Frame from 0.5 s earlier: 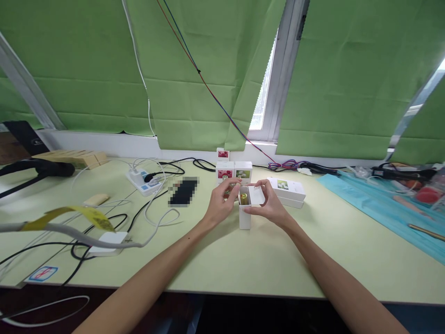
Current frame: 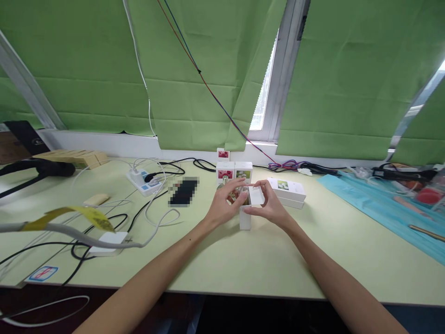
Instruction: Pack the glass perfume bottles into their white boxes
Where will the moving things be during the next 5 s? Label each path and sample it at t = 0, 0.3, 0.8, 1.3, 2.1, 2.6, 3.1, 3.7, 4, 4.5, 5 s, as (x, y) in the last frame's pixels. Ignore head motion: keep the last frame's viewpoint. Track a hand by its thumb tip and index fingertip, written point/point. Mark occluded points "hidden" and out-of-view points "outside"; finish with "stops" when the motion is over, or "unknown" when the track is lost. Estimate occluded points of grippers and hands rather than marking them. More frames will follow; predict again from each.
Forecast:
left hand: (247, 193)/(250, 187) (249, 197)/(251, 189) (249, 200)/(252, 191) (251, 201)/(250, 198) (252, 216)/(253, 195) (251, 207)/(252, 195) (252, 203)/(253, 193) (252, 200)/(255, 192) (253, 201)/(256, 193) (252, 201)/(250, 189) (252, 200)/(249, 189)
right hand: (245, 210)/(255, 189) (245, 210)/(255, 190) (245, 210)/(256, 190) (245, 210)/(256, 190) (250, 202)/(256, 187) (257, 190)/(259, 186) (256, 189)/(257, 185) (257, 189)/(258, 184) (258, 189)/(259, 182) (261, 188)/(260, 182) (256, 192)/(252, 182)

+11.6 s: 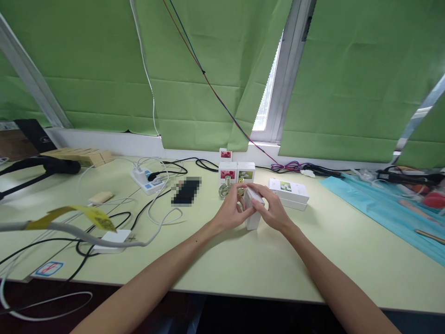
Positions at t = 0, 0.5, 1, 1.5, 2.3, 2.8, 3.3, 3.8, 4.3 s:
left hand: (257, 206)/(248, 189) (257, 206)/(253, 189) (257, 205)/(252, 189) (258, 207)/(253, 189) (258, 207)/(252, 189) (260, 211)/(254, 190) (259, 219)/(256, 189) (253, 217)/(259, 192) (254, 210)/(251, 188)
right hand: (253, 199)/(246, 185) (253, 199)/(246, 185) (253, 200)/(246, 185) (255, 196)/(247, 185) (254, 198)/(246, 185) (253, 199)/(247, 187) (249, 200)/(248, 188) (248, 208)/(248, 187) (258, 204)/(261, 198)

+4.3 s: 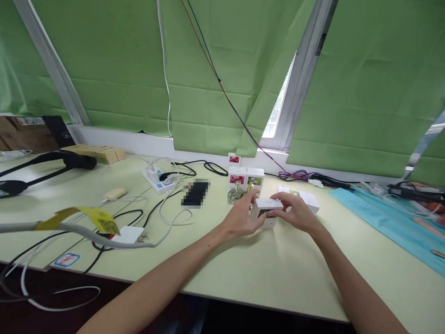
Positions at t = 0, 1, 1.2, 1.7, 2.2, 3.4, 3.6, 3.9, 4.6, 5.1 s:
white perfume box with dark gold picture: (266, 212) (266, 193) (264, 191) (259, 187) (255, 183) (254, 179) stops
left hand: (265, 215)/(261, 193) (266, 230)/(266, 234) (266, 232)/(266, 236) (265, 233)/(266, 238) (265, 233)/(264, 239) (264, 234)/(263, 240) (264, 229)/(261, 236) (249, 199)/(250, 194) (230, 199)/(231, 191) (229, 202)/(232, 193)
right hand: (268, 210)/(271, 204) (267, 190)/(272, 188) (266, 189)/(269, 187) (266, 191)/(263, 173) (260, 190)/(255, 172) (258, 187)/(254, 171) (258, 187)/(259, 170) (280, 185)/(285, 176) (287, 202)/(291, 188) (287, 202)/(292, 188)

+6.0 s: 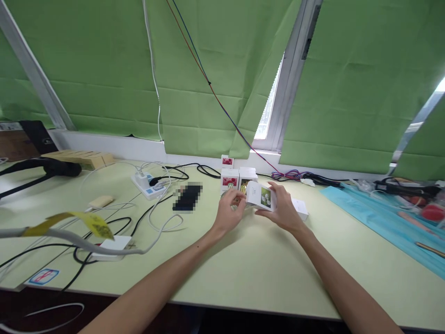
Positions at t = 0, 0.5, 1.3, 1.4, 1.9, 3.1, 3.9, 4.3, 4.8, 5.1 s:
white perfume box with green picture: (262, 197) (258, 200) (256, 203) (256, 204) (255, 209) (256, 213) stops
left hand: (244, 199)/(246, 201) (245, 196)/(249, 199) (257, 211)/(253, 186) (258, 213)/(253, 187) (260, 217)/(250, 186) (262, 221)/(250, 194) (262, 216)/(251, 198) (261, 215)/(251, 194) (259, 220)/(249, 193) (257, 220)/(248, 192)
right hand: (256, 210)/(267, 183) (249, 218)/(262, 186) (249, 221)/(261, 183) (249, 222)/(260, 183) (254, 219)/(263, 182) (261, 204)/(259, 189) (263, 199)/(258, 198) (260, 201)/(254, 191) (250, 214)/(251, 189) (251, 212)/(250, 190)

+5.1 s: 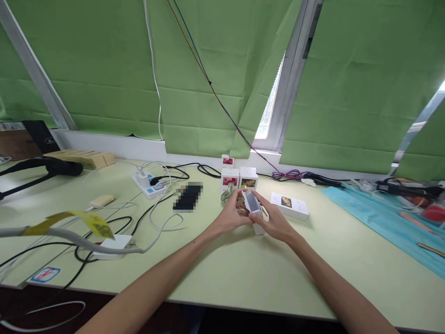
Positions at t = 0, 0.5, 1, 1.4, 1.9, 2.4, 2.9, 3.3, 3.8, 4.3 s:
white perfume box with green picture: (256, 212) (257, 212) (257, 212) (264, 206) (259, 210) (249, 217) (249, 217) (249, 218) (250, 219) (255, 220)
left hand: (257, 220)/(248, 192) (258, 221)/(250, 192) (261, 220)/(249, 191) (254, 210)/(248, 191) (234, 188)/(233, 187) (230, 189)/(231, 177) (231, 198)/(233, 182) (231, 199)/(231, 186) (233, 198)/(228, 193) (232, 200)/(230, 191)
right hand: (251, 212)/(250, 190) (252, 213)/(250, 192) (253, 210)/(254, 191) (259, 202)/(263, 185) (253, 212)/(253, 190) (244, 226)/(241, 203) (243, 227)/(240, 204) (242, 229)/(239, 205) (243, 229)/(240, 207) (247, 229)/(245, 209)

